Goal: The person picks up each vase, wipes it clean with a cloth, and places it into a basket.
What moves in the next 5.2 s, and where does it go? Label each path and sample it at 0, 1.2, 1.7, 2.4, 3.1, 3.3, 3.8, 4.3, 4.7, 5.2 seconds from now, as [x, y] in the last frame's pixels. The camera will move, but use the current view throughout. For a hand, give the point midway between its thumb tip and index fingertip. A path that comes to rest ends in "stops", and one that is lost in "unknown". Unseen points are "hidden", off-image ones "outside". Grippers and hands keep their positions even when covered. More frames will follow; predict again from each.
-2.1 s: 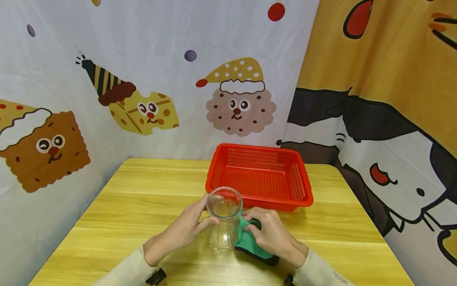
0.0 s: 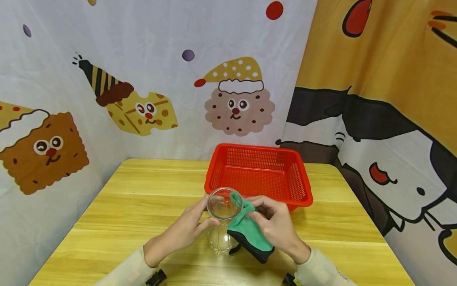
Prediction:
green cloth with black edging: [248, 229] [245, 227] [255, 220] [260, 216] [258, 217] [255, 217] [254, 220] [247, 221] [248, 223] [249, 217]
right hand: [247, 212] [246, 209] [259, 205] [266, 201] [264, 201] [261, 202] [259, 203] [248, 204] [248, 204] [250, 201]

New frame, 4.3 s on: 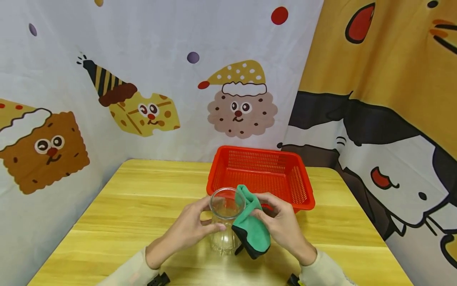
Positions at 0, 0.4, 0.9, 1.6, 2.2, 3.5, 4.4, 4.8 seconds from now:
green cloth with black edging: [251, 223] [252, 225] [253, 219] [253, 220] [248, 222] [245, 228] [248, 238] [251, 242]
right hand: [251, 206] [251, 206] [254, 203] [251, 206] [245, 214] [240, 215] [242, 224] [244, 225]

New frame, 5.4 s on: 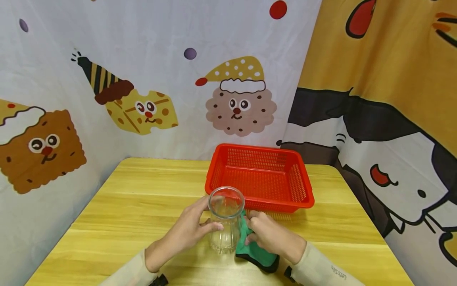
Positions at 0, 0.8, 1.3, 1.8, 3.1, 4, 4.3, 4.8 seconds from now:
green cloth with black edging: [252, 247] [252, 243] [250, 237] [249, 233] [250, 227] [248, 228] stops
right hand: [243, 233] [244, 223] [243, 218] [242, 214] [245, 207] [244, 213] [242, 214] [241, 217]

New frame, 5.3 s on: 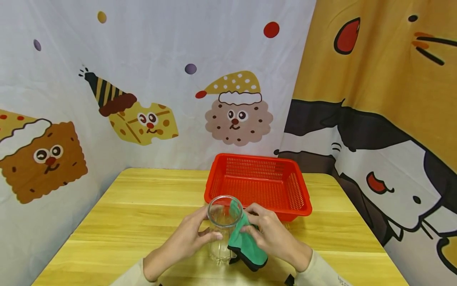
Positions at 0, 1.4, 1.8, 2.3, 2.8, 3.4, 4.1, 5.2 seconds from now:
green cloth with black edging: [246, 241] [248, 249] [250, 252] [251, 255] [253, 256] [254, 254] [253, 253] [250, 244]
right hand: [239, 225] [242, 233] [242, 235] [243, 240] [244, 244] [242, 239] [242, 234] [243, 225]

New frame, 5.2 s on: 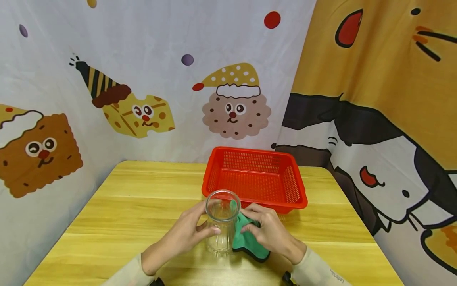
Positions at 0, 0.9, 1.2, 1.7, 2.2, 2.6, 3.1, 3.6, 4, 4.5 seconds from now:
green cloth with black edging: [248, 238] [246, 229] [246, 227] [247, 223] [247, 224] [246, 225] [245, 231] [246, 235] [248, 238] [250, 242]
right hand: [241, 219] [239, 211] [240, 208] [244, 206] [243, 207] [242, 210] [239, 214] [240, 221] [242, 224] [242, 227]

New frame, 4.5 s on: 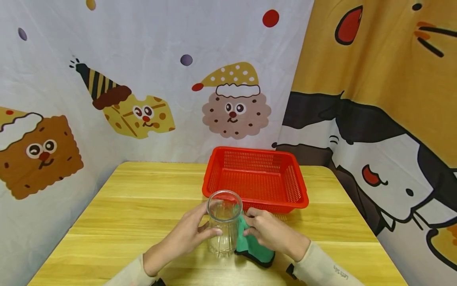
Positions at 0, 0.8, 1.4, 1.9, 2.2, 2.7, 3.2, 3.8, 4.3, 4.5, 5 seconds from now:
right hand: [242, 227] [242, 235] [241, 230] [242, 229] [242, 228] [243, 227] [242, 224] [243, 222] [243, 221] [243, 220] [242, 217]

